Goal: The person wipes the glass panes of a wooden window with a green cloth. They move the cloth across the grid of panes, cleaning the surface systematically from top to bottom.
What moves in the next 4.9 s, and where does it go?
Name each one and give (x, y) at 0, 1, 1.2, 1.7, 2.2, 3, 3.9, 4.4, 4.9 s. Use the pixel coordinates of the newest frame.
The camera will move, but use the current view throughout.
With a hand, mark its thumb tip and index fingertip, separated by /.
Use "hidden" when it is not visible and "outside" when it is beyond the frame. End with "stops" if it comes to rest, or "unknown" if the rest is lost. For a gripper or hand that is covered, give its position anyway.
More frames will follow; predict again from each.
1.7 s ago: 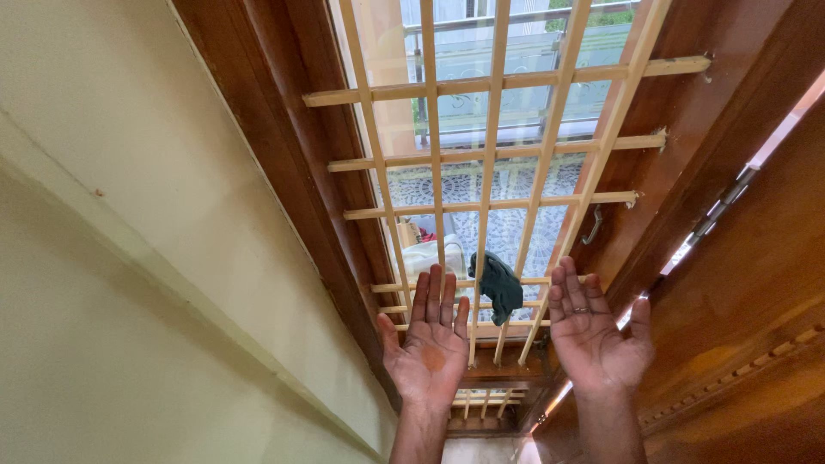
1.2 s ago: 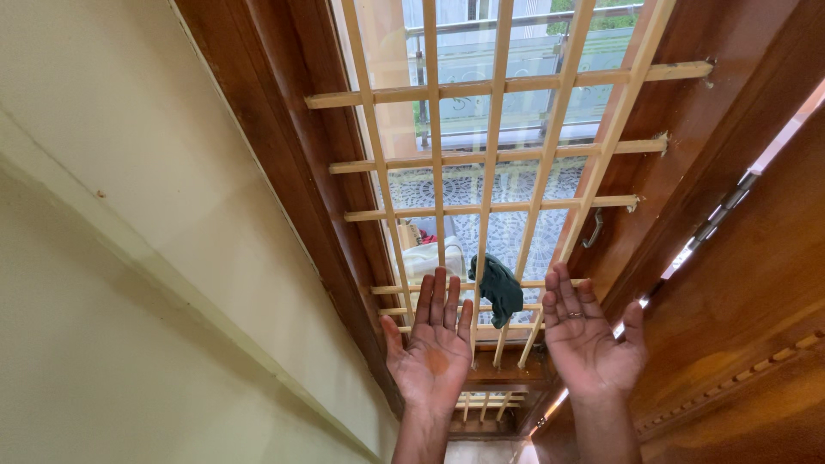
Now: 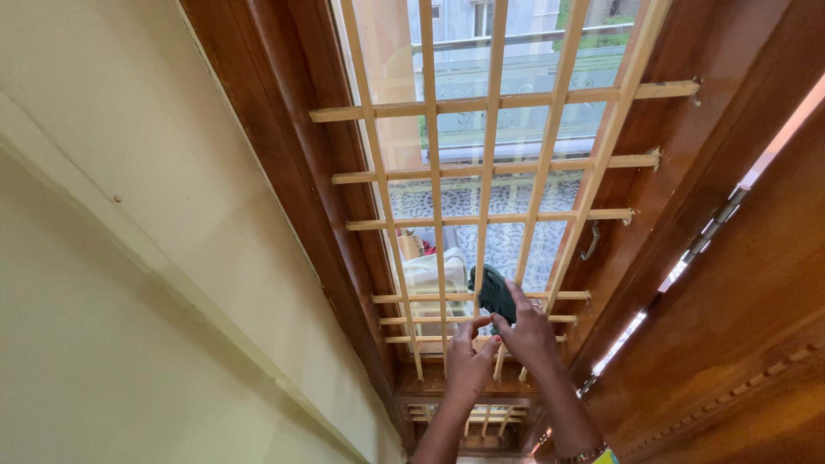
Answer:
dark green cloth: (494, 291) (548, 273) (553, 237) (531, 282) (534, 261) (536, 271) (596, 262) (607, 236) (586, 279)
left hand: (497, 338)/(489, 321) (543, 276)/(529, 253) (544, 239)/(533, 226) (527, 281)/(518, 269) (534, 258)/(522, 243) (535, 268)/(523, 255) (586, 271)/(579, 257) (594, 248)/(587, 233) (576, 282)/(571, 269)
right hand: (495, 318)/(509, 283) (576, 280)/(576, 258) (558, 248)/(566, 229) (537, 288)/(541, 275) (536, 269)/(539, 250) (534, 275)/(540, 262) (591, 271)/(599, 253) (604, 251)/(612, 231) (583, 286)/(588, 271)

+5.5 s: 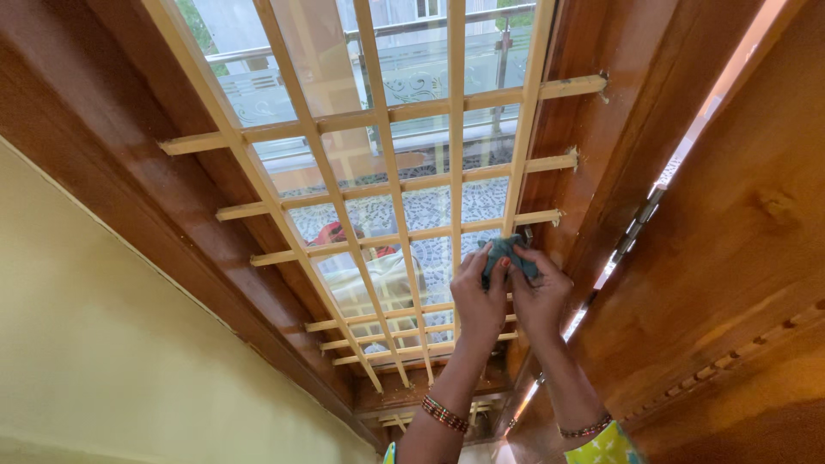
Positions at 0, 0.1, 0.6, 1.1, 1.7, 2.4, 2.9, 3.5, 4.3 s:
dark green cloth: (507, 256) (504, 265) (496, 297) (450, 273) (449, 253) (435, 304) (405, 288) (391, 272) (404, 315)
left hand: (503, 257)/(493, 241) (500, 268)/(491, 252) (492, 303)/(479, 284) (441, 282)/(437, 265) (448, 261)/(441, 245) (433, 315)/(421, 298) (399, 291)/(392, 277) (392, 279)/(381, 265) (399, 316)/(389, 300)
right hand: (512, 263)/(515, 246) (510, 273)/(512, 257) (505, 303)/(509, 284) (460, 284)/(463, 266) (462, 262)/(462, 241) (451, 314)/(451, 294) (417, 290)/(413, 273) (407, 284)/(401, 260) (414, 318)/(412, 298)

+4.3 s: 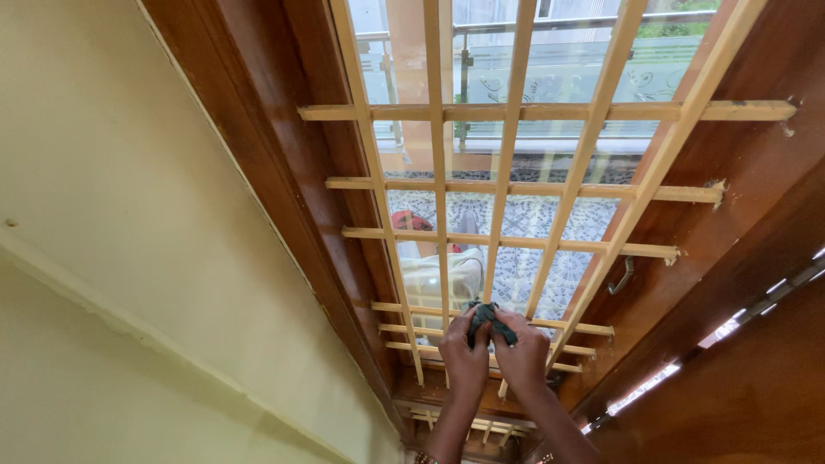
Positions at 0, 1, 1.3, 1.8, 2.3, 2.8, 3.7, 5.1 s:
dark green cloth: (486, 322) (429, 311) (423, 269) (426, 304) (376, 295) (374, 299) (370, 294) (428, 319)
left hand: (483, 322)/(475, 304) (420, 312)/(417, 297) (417, 274)/(411, 259) (421, 308)/(416, 288) (372, 307)/(359, 286) (368, 306)/(364, 285) (367, 300)/(364, 275) (424, 324)/(421, 298)
right hand: (494, 327)/(496, 307) (437, 317)/(437, 298) (436, 278)/(434, 258) (436, 311)/(436, 294) (396, 307)/(393, 285) (386, 308)/(383, 287) (384, 298)/(381, 279) (442, 332)/(440, 300)

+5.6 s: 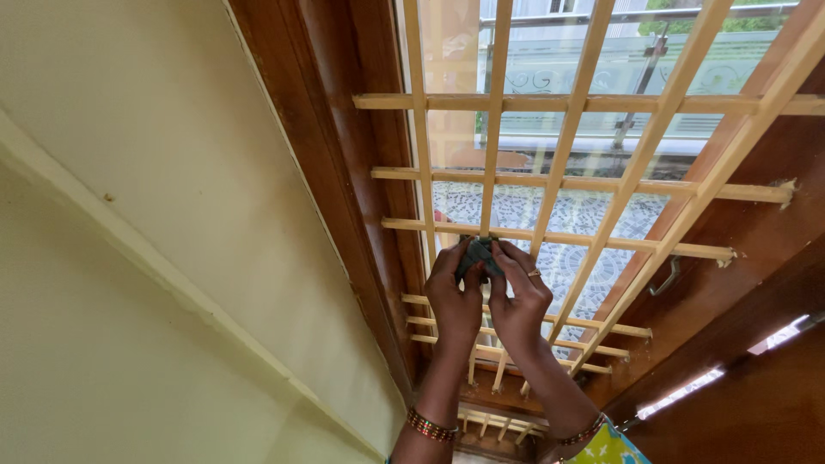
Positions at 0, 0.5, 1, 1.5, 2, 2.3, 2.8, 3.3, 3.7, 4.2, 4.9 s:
dark green cloth: (478, 256) (477, 310) (537, 257) (526, 304) (542, 266) (529, 299) (594, 304) (597, 295) (598, 305) (594, 300) (692, 275)
left hand: (476, 265)/(470, 240) (472, 316)/(471, 288) (528, 271)/(524, 243) (523, 304)/(518, 282) (537, 265)/(534, 247) (527, 301)/(523, 282) (590, 312)/(581, 285) (593, 296)/(592, 277) (594, 306)/(587, 283) (594, 300)/(592, 280) (681, 293)/(671, 263)
right hand: (499, 270)/(495, 247) (491, 320)/(489, 296) (544, 279)/(552, 253) (534, 311)/(538, 289) (554, 276)/(556, 256) (541, 308)/(543, 291) (601, 320)/(613, 299) (610, 302)/(614, 285) (608, 312)/(618, 285) (605, 308)/(608, 288) (710, 292)/(718, 269)

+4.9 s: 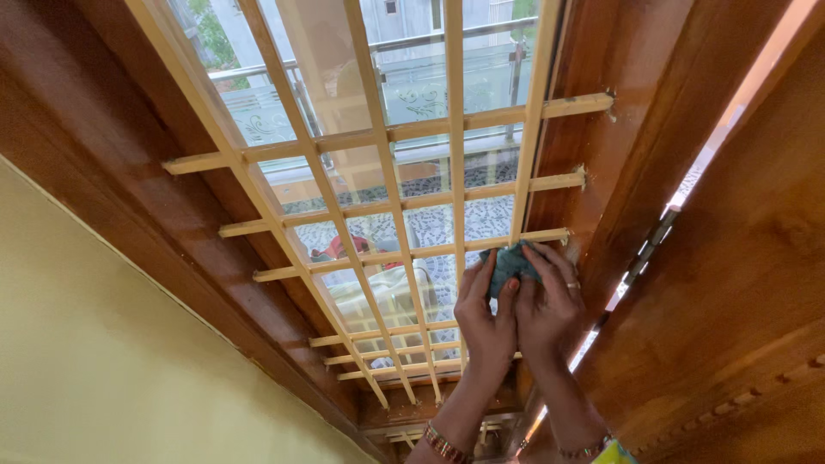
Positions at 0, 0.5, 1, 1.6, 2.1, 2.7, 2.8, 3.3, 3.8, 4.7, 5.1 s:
dark green cloth: (513, 266) (511, 297) (513, 276) (513, 310) (511, 345) (505, 323) (508, 338) (506, 335) (506, 356) (509, 314) (517, 255)
left hand: (510, 286)/(494, 258) (500, 307)/(494, 282) (508, 279)/(498, 260) (503, 313)/(500, 290) (503, 354)/(497, 326) (500, 336)/(497, 313) (500, 360)/(499, 338) (495, 342)/(492, 319) (502, 365)/(496, 336) (501, 317)/(498, 303) (503, 273)/(501, 249)
right hand: (532, 278)/(529, 256) (524, 304)/(521, 284) (525, 279)/(522, 259) (525, 312)/(522, 293) (527, 353)/(523, 333) (521, 331)/(516, 316) (517, 355)/(514, 340) (512, 338)/(508, 317) (518, 363)/(513, 340) (507, 316)/(516, 296) (518, 260)/(527, 240)

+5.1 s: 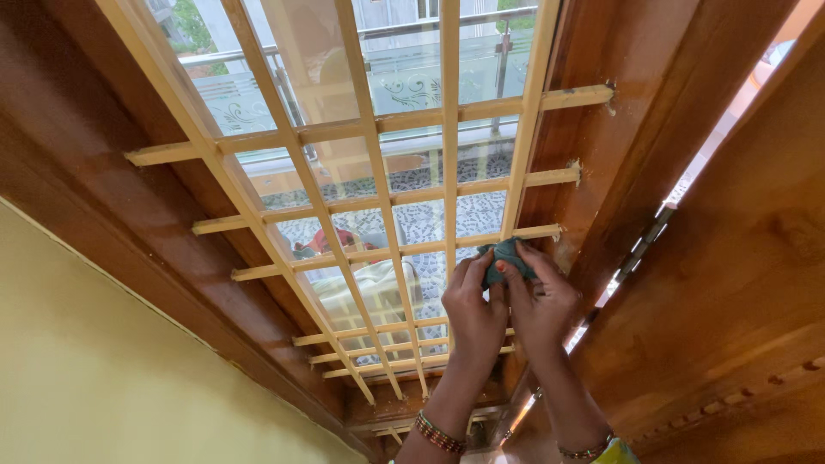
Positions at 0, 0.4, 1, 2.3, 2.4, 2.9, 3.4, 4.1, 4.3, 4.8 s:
dark green cloth: (507, 262) (498, 310) (506, 272) (451, 327) (450, 325) (448, 295) (450, 306) (446, 335) (432, 337) (376, 328)
left hand: (491, 281)/(490, 255) (485, 315)/(482, 301) (491, 283)/(487, 260) (438, 334)/(432, 313) (438, 333)/(431, 310) (437, 307)/(431, 282) (442, 311)/(435, 289) (435, 339)/(429, 317) (421, 346)/(413, 320) (360, 341)/(350, 317)
right hand: (508, 267)/(517, 246) (492, 312)/(501, 295) (501, 276)/(512, 256) (443, 328)/(452, 311) (442, 326)/(452, 310) (447, 298)/(453, 280) (447, 305)/(454, 289) (444, 332)/(449, 316) (431, 340)/(438, 320) (373, 329)/(381, 313)

